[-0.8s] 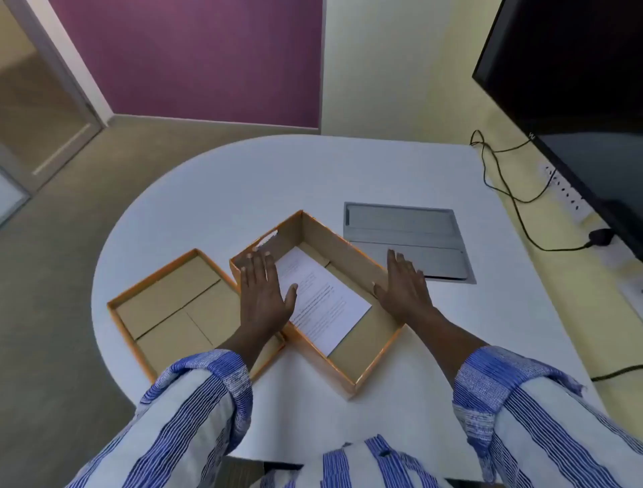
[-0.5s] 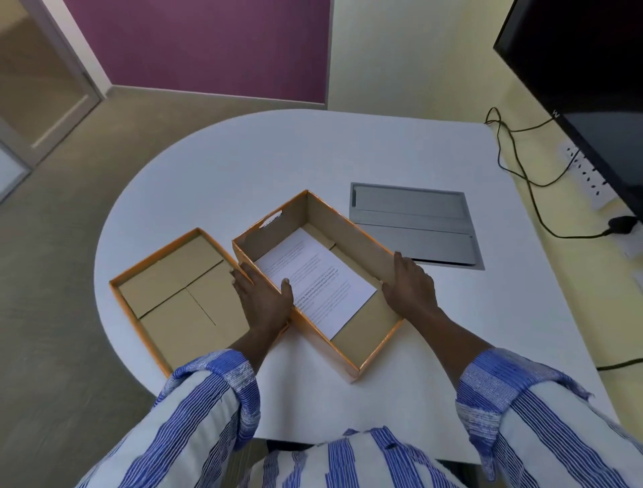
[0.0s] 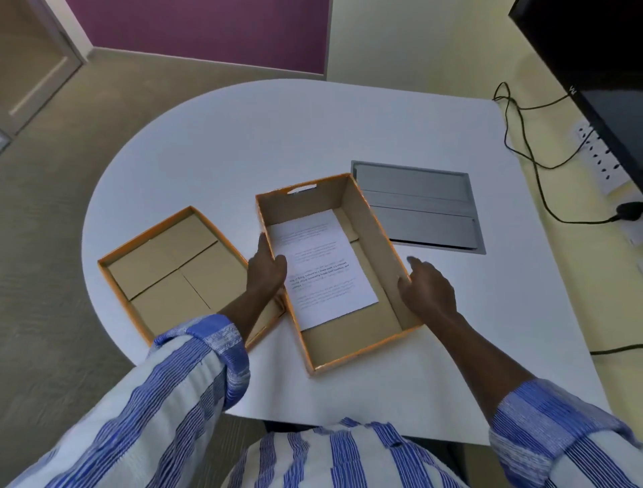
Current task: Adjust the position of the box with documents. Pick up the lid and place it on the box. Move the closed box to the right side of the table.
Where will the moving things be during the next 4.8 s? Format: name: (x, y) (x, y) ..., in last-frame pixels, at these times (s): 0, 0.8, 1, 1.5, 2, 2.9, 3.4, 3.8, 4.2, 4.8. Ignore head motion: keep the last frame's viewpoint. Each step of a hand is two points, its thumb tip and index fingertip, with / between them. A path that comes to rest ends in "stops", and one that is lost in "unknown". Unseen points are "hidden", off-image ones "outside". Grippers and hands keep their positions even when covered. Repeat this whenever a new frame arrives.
orange cardboard box with documents: (337, 270) (345, 280) stops
orange box lid: (186, 282) (186, 282) (186, 282) (182, 295) (177, 279) (274, 220) (356, 256) (348, 275) (357, 265) (359, 282)
left hand: (277, 258)/(266, 234) (286, 239)/(273, 227) (232, 251)/(214, 240) (153, 321)/(135, 330) (137, 296)/(135, 298) (226, 232)/(236, 245) (305, 232)/(298, 244) (311, 250)/(295, 254) (312, 254)/(301, 264) (306, 315)/(293, 325)
right hand: (402, 277)/(410, 259) (375, 279)/(394, 255) (296, 267)/(310, 236) (220, 313)/(240, 273) (199, 302)/(219, 279) (324, 218)/(319, 214) (423, 271)/(414, 271) (398, 299)/(402, 298) (408, 294)/(408, 306) (407, 329)/(410, 340)

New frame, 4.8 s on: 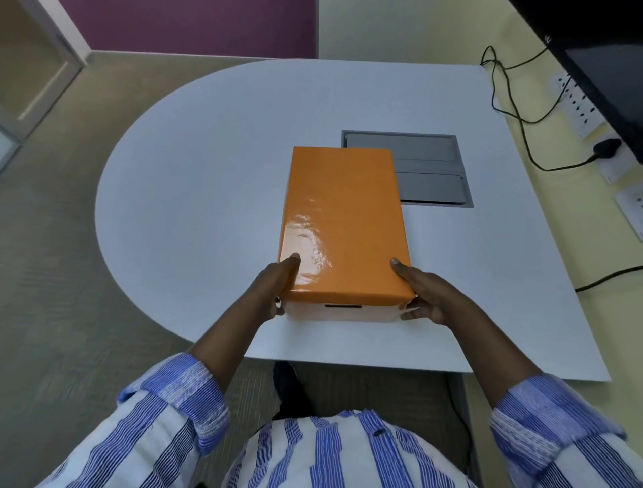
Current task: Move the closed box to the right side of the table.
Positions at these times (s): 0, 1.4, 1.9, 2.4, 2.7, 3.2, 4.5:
orange cardboard box with documents: (345, 262) hidden hidden hidden hidden (511, 271) (550, 271)
orange box lid: (345, 223) (341, 223) (339, 222) (353, 229) (414, 239) (523, 260) (576, 257)
left hand: (298, 256)/(289, 271) (329, 228)/(308, 198) (309, 215)/(281, 193) (305, 213)/(325, 225) (372, 227)/(373, 239) (482, 246)/(469, 253) (524, 243)/(494, 255)
right hand: (389, 261)/(395, 277) (350, 226)/(374, 201) (379, 213)/(405, 202) (404, 216)/(393, 233) (465, 223)/(450, 241) (585, 247)/(561, 265) (539, 258)/(562, 239)

